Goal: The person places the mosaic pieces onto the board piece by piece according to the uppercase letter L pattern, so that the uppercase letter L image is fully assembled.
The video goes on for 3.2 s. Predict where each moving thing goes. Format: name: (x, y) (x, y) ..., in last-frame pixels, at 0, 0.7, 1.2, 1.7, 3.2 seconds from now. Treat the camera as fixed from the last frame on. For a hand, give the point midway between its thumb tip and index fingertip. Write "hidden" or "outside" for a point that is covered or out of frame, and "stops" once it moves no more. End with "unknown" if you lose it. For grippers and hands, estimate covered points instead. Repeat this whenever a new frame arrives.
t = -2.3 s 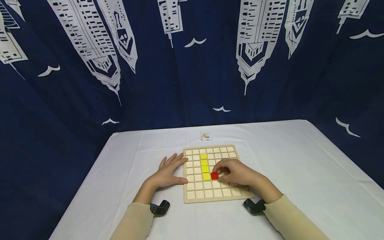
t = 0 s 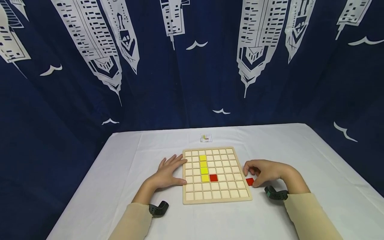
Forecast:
red square mosaic tile: (250, 181) (249, 177) (246, 174) (240, 170) (222, 177)
right hand: (255, 181) (254, 179) (252, 176) (245, 172) (226, 178)

